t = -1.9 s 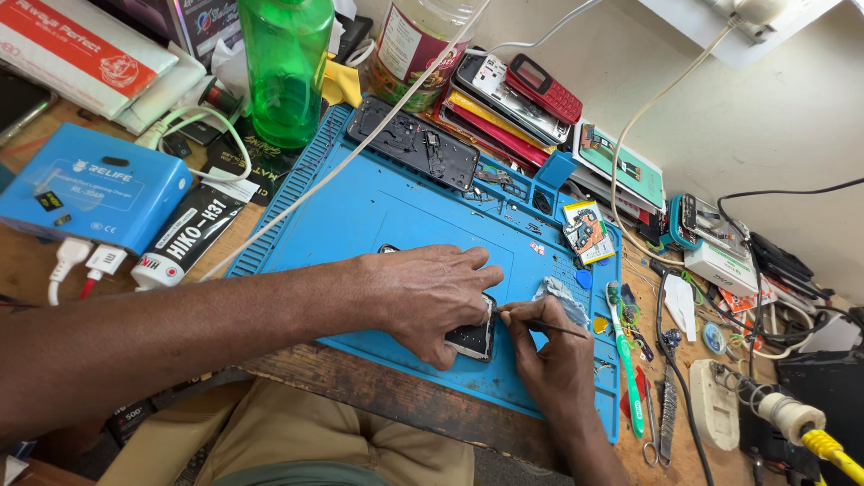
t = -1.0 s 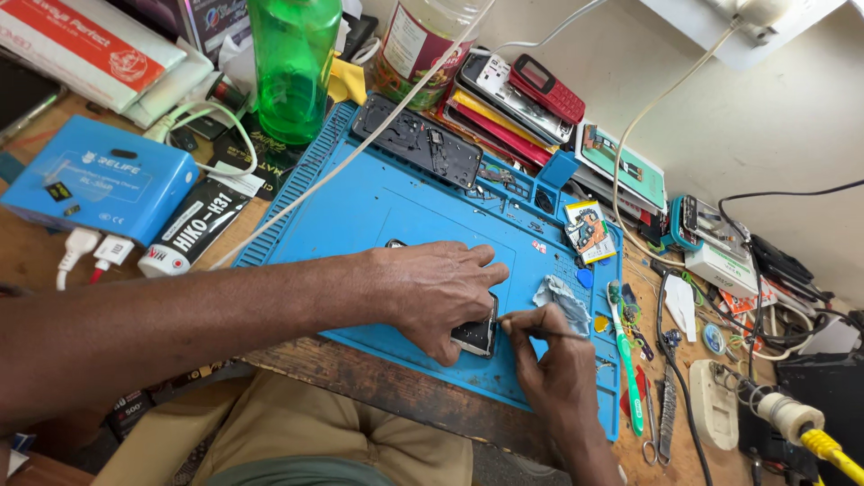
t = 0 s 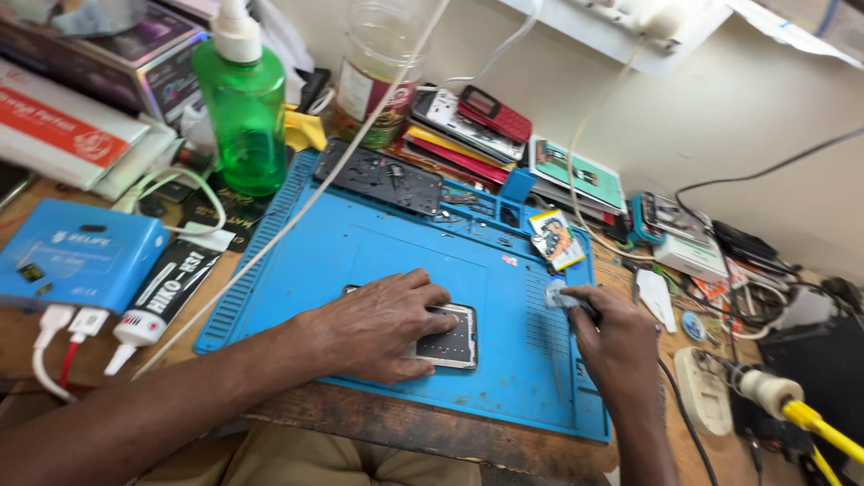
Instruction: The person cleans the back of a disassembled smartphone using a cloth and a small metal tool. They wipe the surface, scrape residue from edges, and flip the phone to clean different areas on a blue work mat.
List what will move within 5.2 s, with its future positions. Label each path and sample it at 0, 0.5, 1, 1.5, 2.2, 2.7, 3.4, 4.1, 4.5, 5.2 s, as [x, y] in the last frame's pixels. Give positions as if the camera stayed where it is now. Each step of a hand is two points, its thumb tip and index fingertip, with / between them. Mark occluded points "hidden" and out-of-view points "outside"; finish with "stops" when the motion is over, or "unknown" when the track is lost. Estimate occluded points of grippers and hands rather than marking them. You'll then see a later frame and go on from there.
disassembled smartphone frame: [416, 329] [419, 333] [418, 330] [417, 329] [413, 314] [442, 345] stops
light blue cleaning cloth: [560, 296] [510, 276] [509, 280] [498, 300] [551, 316] [540, 359] [567, 316] [286, 20] [295, 39] [512, 195]
left hand: [427, 371]/[449, 324] [428, 373]/[446, 329] [430, 374]/[451, 327] [430, 372]/[449, 327] [410, 361]/[466, 331] [532, 356]/[544, 287] [486, 338]/[481, 337] [312, 95]/outside [312, 101]/outside [404, 324]/[416, 284]
right hand: [570, 310]/[563, 292] [530, 277]/[528, 265] [526, 283]/[524, 270] [508, 306]/[508, 301] [563, 363]/[565, 331] [555, 331]/[540, 322] [551, 278]/[545, 261] [309, 34]/[304, 6] [294, 31]/[280, 3] [517, 195]/[495, 159]

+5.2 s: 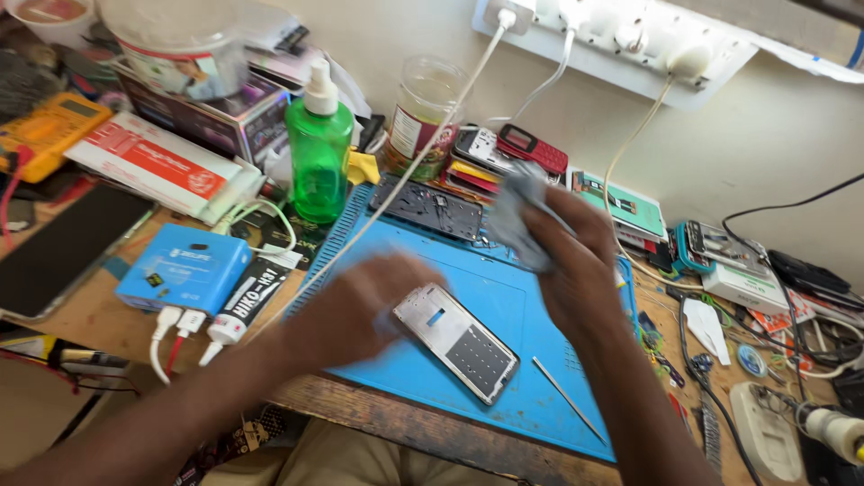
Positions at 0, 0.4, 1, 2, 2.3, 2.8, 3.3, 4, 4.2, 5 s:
light blue cleaning cloth: [521, 216] [557, 358] [509, 353] [465, 304] [516, 364] [465, 305] [451, 287] [492, 335] [463, 299] [513, 362]
left hand: [431, 329]/[442, 294] [462, 372]/[486, 354] [451, 372]/[476, 361] [451, 373]/[474, 362] [449, 374]/[475, 364] [452, 379]/[476, 367] [448, 374]/[474, 364] stops
right hand: [530, 218]/[512, 188] [567, 366]/[560, 342] [534, 374]/[508, 359] [484, 327]/[465, 312] [542, 382]/[514, 372] [484, 330]/[463, 311] [468, 315]/[453, 300] [520, 359]/[496, 344] [480, 325]/[463, 308] [538, 387]/[515, 372]

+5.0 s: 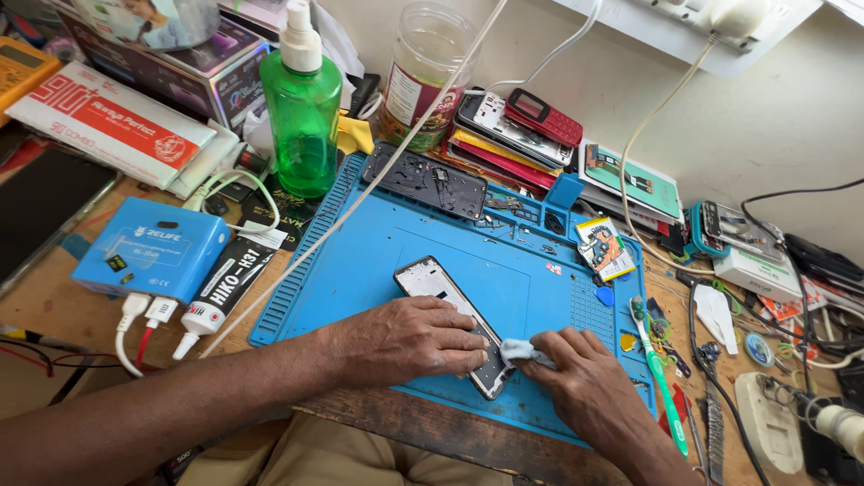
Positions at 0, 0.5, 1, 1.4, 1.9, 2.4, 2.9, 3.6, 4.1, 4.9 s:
light blue cleaning cloth: [520, 352] [446, 256] [531, 358] [474, 292] [494, 315] [498, 318] [466, 279] [473, 292] [505, 329] [445, 259]
right hand: [546, 380]/[522, 364] [468, 286]/[449, 269] [561, 391]/[532, 370] [497, 322]/[476, 302] [520, 344]/[493, 327] [523, 351]/[497, 330] [490, 312]/[472, 294] [491, 319]/[476, 302] [532, 352]/[508, 338] [464, 287]/[449, 274]

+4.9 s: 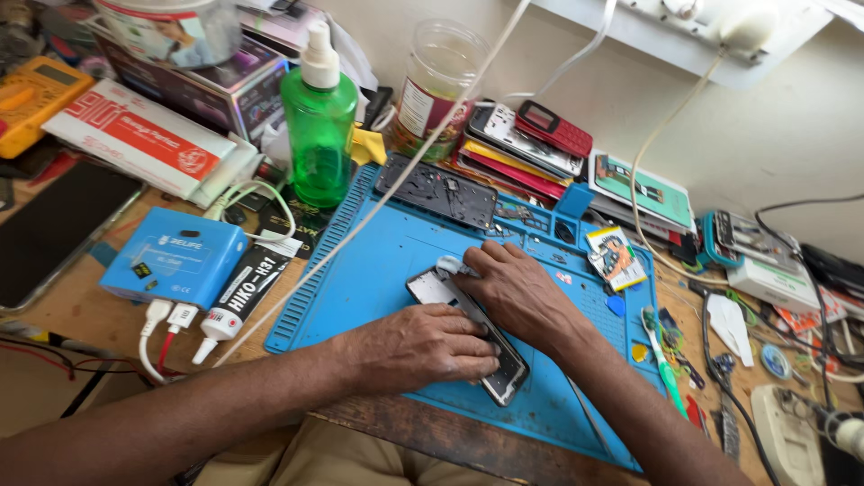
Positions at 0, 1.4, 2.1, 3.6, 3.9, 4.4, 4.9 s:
disassembled smartphone frame: [467, 335] [464, 335] [465, 332] [477, 320] stops
light blue cleaning cloth: [452, 267] [616, 329] stops
thin metal scraping tool: [589, 416] [592, 385] [660, 360] [605, 349] [594, 340] [578, 323] [568, 321]
left hand: [468, 378]/[493, 361] [498, 398]/[514, 368] [526, 400]/[530, 374] [487, 367]/[501, 342] [487, 363]/[500, 338] stops
right hand: [472, 296]/[456, 283] [600, 422]/[584, 376] [609, 397]/[616, 351] [547, 354]/[548, 346] [545, 355]/[545, 344] [539, 345]/[543, 337] [542, 343]/[542, 336]

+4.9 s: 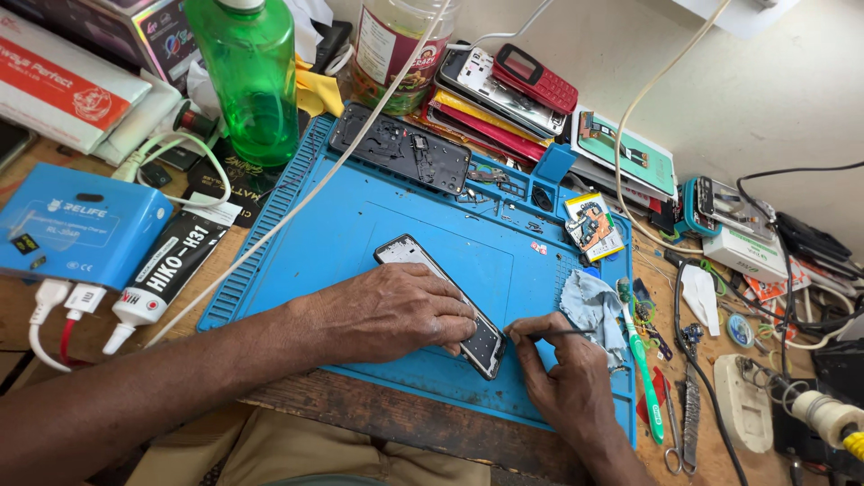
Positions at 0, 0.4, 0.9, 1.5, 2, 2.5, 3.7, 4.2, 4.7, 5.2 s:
disassembled smartphone frame: [441, 305] [437, 302] [437, 305] [438, 307] [441, 311] [442, 311] [439, 309] [439, 312] [440, 318] [443, 323]
thin metal scraping tool: [551, 333] [547, 326] [543, 322] [540, 308] [534, 311] [534, 313] [498, 264] [492, 255] [476, 260] [469, 253]
left hand: [455, 352]/[464, 330] [454, 353]/[458, 330] [450, 351]/[455, 330] [450, 356]/[457, 333] [450, 358]/[456, 335] [450, 360]/[460, 338] [448, 367]/[458, 341] [447, 365]/[452, 346] stops
right hand: [517, 333]/[517, 325] [516, 332]/[519, 323] [517, 331]/[522, 323] [505, 321]/[511, 315] [500, 314]/[506, 306] [496, 305]/[504, 299] [471, 284]/[474, 277] [463, 279]/[467, 269] [451, 267]/[449, 258] [439, 255]/[439, 248]

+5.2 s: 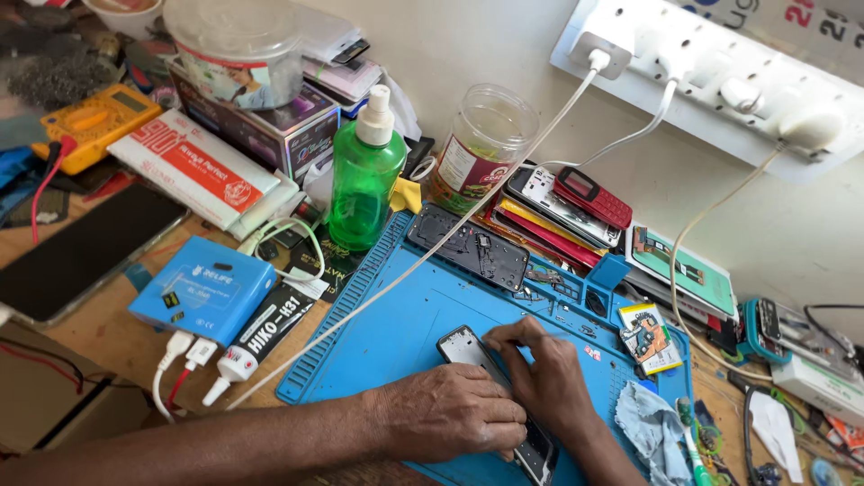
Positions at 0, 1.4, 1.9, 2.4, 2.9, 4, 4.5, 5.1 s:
thin metal scraping tool: [524, 339] [510, 318] [527, 345] [497, 339] [519, 340] hidden hidden [587, 415]
right hand: [496, 338]/[497, 331] [480, 329]/[487, 324] [495, 347]/[495, 343] [492, 353]/[497, 346] [515, 366]/[522, 362] [556, 405]/[554, 398] [565, 417]/[561, 409] [573, 421]/[574, 416]

